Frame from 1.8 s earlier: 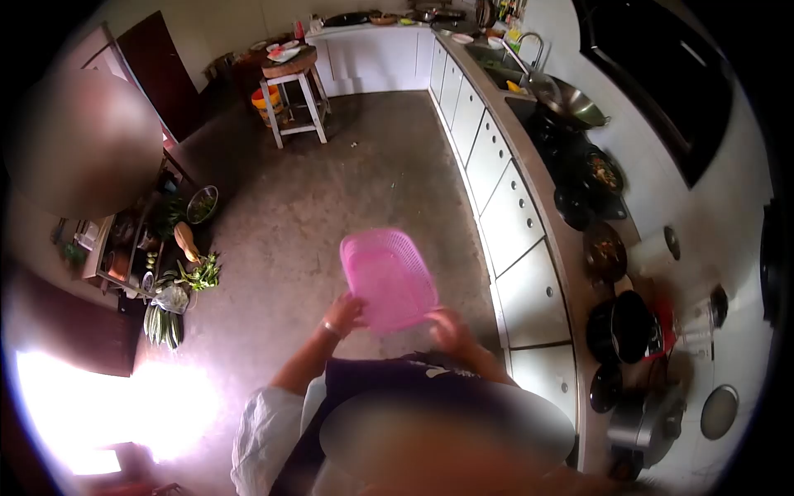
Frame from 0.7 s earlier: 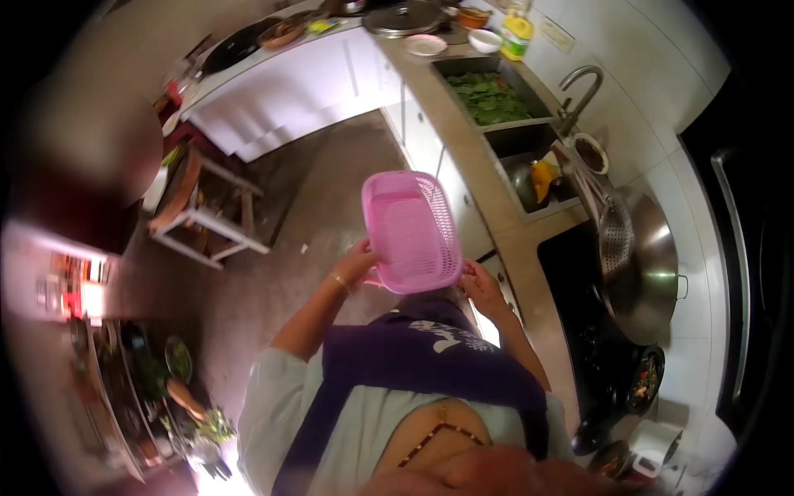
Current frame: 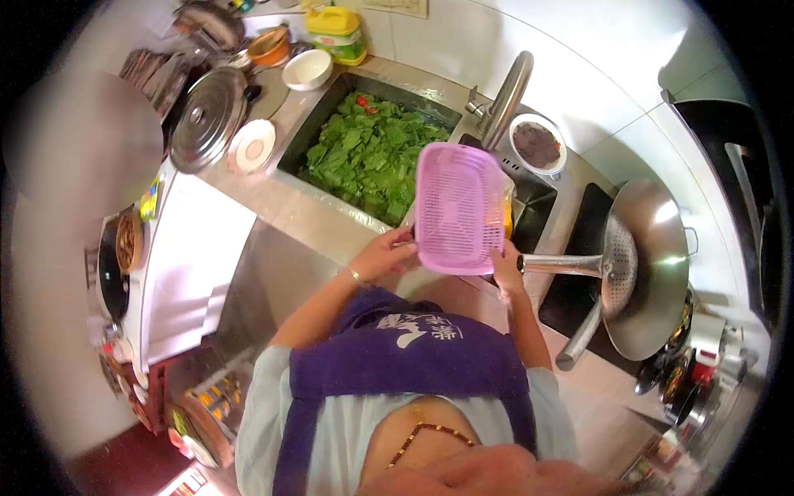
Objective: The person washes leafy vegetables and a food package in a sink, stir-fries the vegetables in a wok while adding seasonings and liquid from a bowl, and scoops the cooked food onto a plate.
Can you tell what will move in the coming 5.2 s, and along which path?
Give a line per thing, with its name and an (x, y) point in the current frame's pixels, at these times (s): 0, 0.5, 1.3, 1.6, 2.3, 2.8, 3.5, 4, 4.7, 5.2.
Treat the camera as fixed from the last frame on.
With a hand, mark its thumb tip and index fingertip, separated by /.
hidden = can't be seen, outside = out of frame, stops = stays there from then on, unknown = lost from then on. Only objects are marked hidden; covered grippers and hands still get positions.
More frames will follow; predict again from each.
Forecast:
pink plastic colander basket: (462, 208) (479, 207) (489, 209) (489, 209) (489, 209) (489, 209) (470, 201) stops
chopped leafy greens: (370, 155) (370, 155) (374, 158) (374, 172) (358, 140) (458, 153) (465, 190) (458, 204) (461, 202) (465, 200)
left hand: (414, 246)/(415, 230) (372, 194)/(378, 197) (353, 131)/(353, 113) (353, 154)/(341, 163) (347, 145)/(348, 148) (447, 145)/(453, 143) (454, 201)/(465, 196) (403, 161)/(404, 164) (366, 159)/(368, 161) (359, 160)/(360, 162)
right hand: (494, 248)/(490, 240) (485, 244)/(484, 253) (401, 124)/(426, 120) (386, 151)/(408, 169) (347, 130)/(359, 132) (447, 138)/(463, 140) (476, 197)/(488, 194) (477, 209)/(485, 207) (448, 216)/(458, 196) (456, 214)/(458, 205)

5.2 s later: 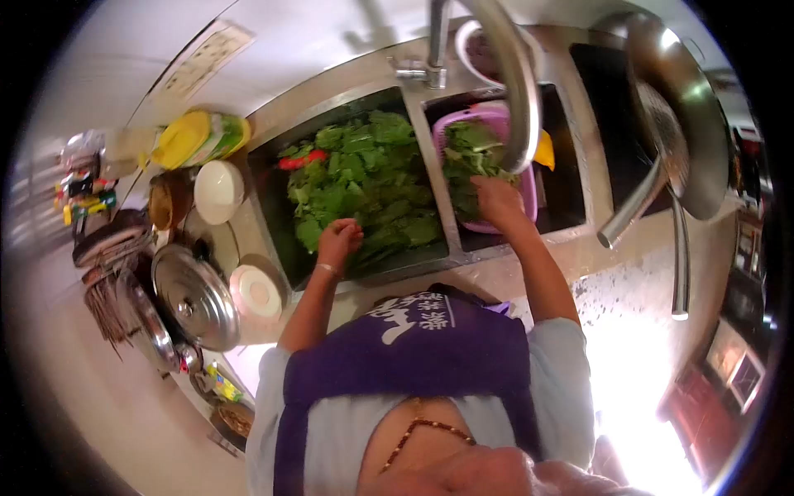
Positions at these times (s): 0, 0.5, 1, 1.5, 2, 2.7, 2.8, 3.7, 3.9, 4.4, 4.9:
left hand: (353, 224)/(355, 222) (309, 170)/(290, 168) (355, 216)/(350, 222) (344, 205)/(355, 212) (351, 217)/(363, 212) (515, 159)/(492, 143) (513, 161)/(489, 144) (533, 252)/(525, 213) (478, 239)/(477, 226) (369, 241)/(365, 235) (309, 159)/(299, 142)
right hand: (487, 195)/(479, 182) (343, 141)/(354, 119) (361, 210)/(380, 190) (354, 206)/(377, 204) (363, 219)/(379, 207) (536, 185)/(546, 165) (527, 190)/(533, 170) (525, 187)/(521, 185) (526, 187)/(524, 184) (491, 199)/(486, 186) (348, 135)/(358, 114)

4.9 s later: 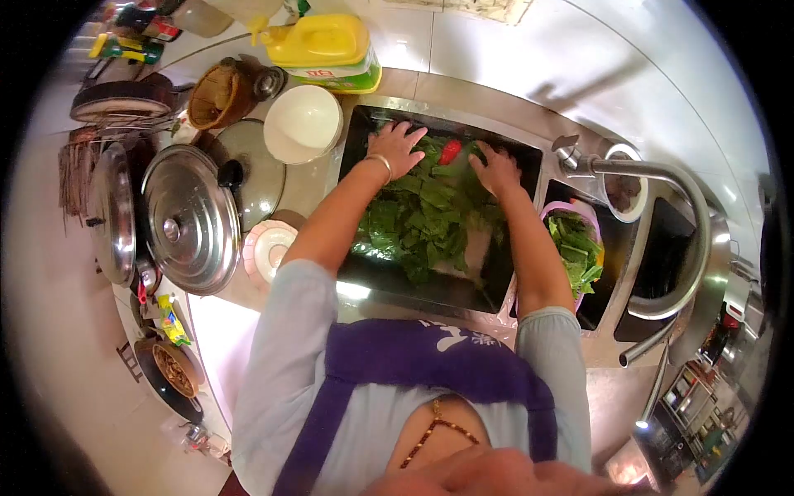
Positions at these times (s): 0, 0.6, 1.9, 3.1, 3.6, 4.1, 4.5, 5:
chopped leafy greens: (573, 250) (573, 250) (561, 264) stops
red chili pepper: (450, 151) (450, 151) (450, 151) (450, 151) (450, 151) (450, 151) (416, 245) (462, 231)
left hand: (421, 155)/(418, 131) (413, 235)/(412, 228) (573, 272)/(575, 270) (541, 259)/(534, 262) (374, 206)/(377, 201) (415, 205)/(414, 193) (412, 259)/(405, 254) (440, 234)/(461, 245)
right hand: (473, 159)/(488, 145) (426, 231)/(432, 232) (584, 293)/(598, 275) (555, 303)/(560, 286) (553, 270)/(550, 257) (445, 203)/(449, 187) (432, 259)/(439, 249) (444, 266)/(455, 250)

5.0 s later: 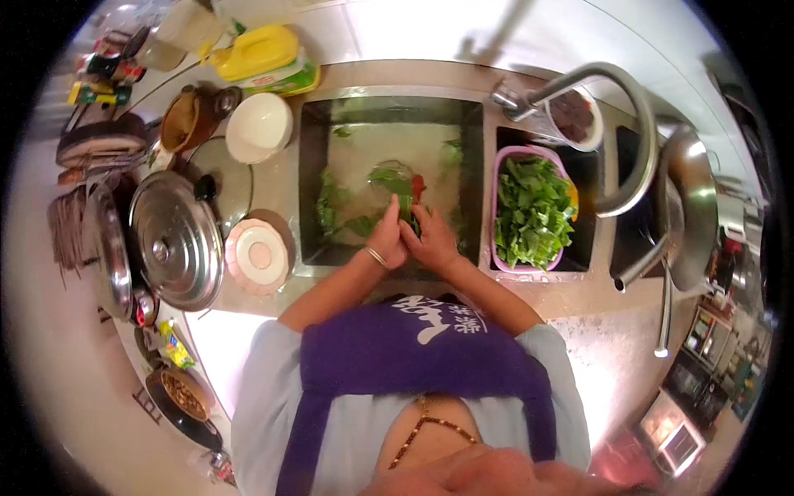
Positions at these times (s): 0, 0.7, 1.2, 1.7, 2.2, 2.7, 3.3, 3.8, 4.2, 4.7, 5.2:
red chili pepper: (417, 190) (412, 186) (412, 186) (412, 186) (406, 192) (399, 198) (358, 193) stops
left hand: (398, 197)/(421, 205) (438, 204)/(441, 202) (361, 192)/(366, 196) (373, 193)/(365, 184) (401, 232)/(400, 234) (408, 196)/(425, 208) (410, 208)/(409, 202) (349, 205)/(342, 184) (381, 235)/(369, 234) (395, 211)/(405, 211) (496, 229)/(506, 228)
right hand: (405, 224)/(414, 209) (519, 195)/(527, 167) (516, 193)/(521, 175) (430, 186)/(441, 174) (403, 225)/(402, 221) (403, 216)/(403, 204) (532, 213)/(530, 194) (441, 181)/(436, 166) (408, 219)/(417, 222) (397, 224)/(407, 212) (546, 218)/(554, 204)

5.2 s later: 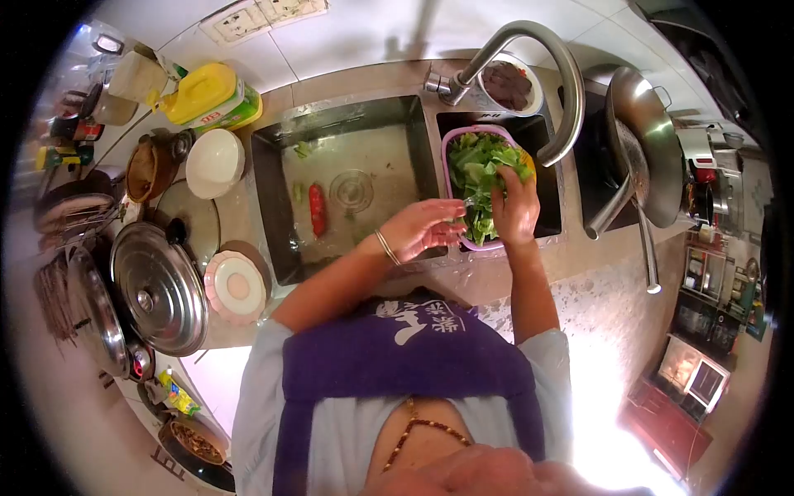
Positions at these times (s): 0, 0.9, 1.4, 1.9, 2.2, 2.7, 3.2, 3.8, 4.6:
left hand: (450, 207)/(461, 205) (348, 245)/(341, 234) (373, 262)/(369, 259) (340, 226)/(340, 226) (343, 235)/(341, 237) (301, 221)/(299, 221) (306, 187)/(301, 188) (429, 150)/(431, 155) (342, 123)/(353, 137)
right hand: (498, 186)/(502, 169) (388, 234)/(388, 223) (392, 232)/(391, 227) (382, 221)/(386, 216) (407, 244)/(409, 240) (393, 250)/(390, 248) (375, 194)/(373, 194) (487, 159)/(482, 151) (456, 162)/(452, 152)

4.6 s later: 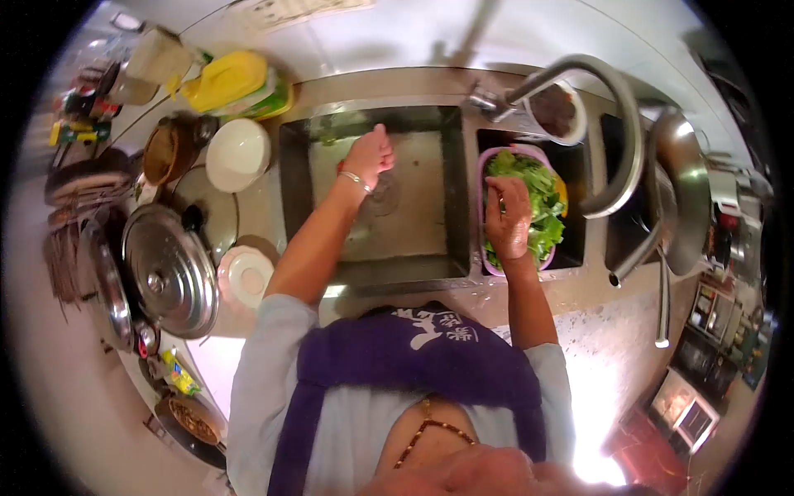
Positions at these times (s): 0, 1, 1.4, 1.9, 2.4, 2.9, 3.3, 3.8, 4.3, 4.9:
pink plastic colander basket: (520, 208) (520, 208) (520, 208) (520, 208) (520, 208) (520, 208) (515, 212) (517, 217) (464, 235) (438, 226)
chopped leafy greens: (525, 206) (525, 206) (525, 206) (525, 206) (525, 206) (525, 206) (516, 209) (517, 213) (462, 231) (437, 223)
yellow food package: (562, 195) (562, 195) (562, 195) (562, 195) (562, 195) (562, 195) (562, 195) (562, 195) (562, 195) (550, 174)
left hand: (377, 128)/(388, 144) (342, 241)/(342, 239) (372, 227)/(370, 225) (377, 186)/(371, 175) (356, 141)/(353, 135) (522, 217)/(520, 211) (482, 233)/(479, 228) (485, 238)/(478, 240) (423, 262)/(422, 253) (407, 259)/(400, 246)
right hand: (494, 190)/(492, 181) (381, 253)/(380, 254) (404, 236)/(398, 234) (391, 205)/(385, 213) (435, 235)/(431, 237) (557, 244)/(558, 231) (550, 241)/(550, 226) (554, 246)/(551, 234) (528, 261)/(520, 244) (554, 204)/(560, 175)

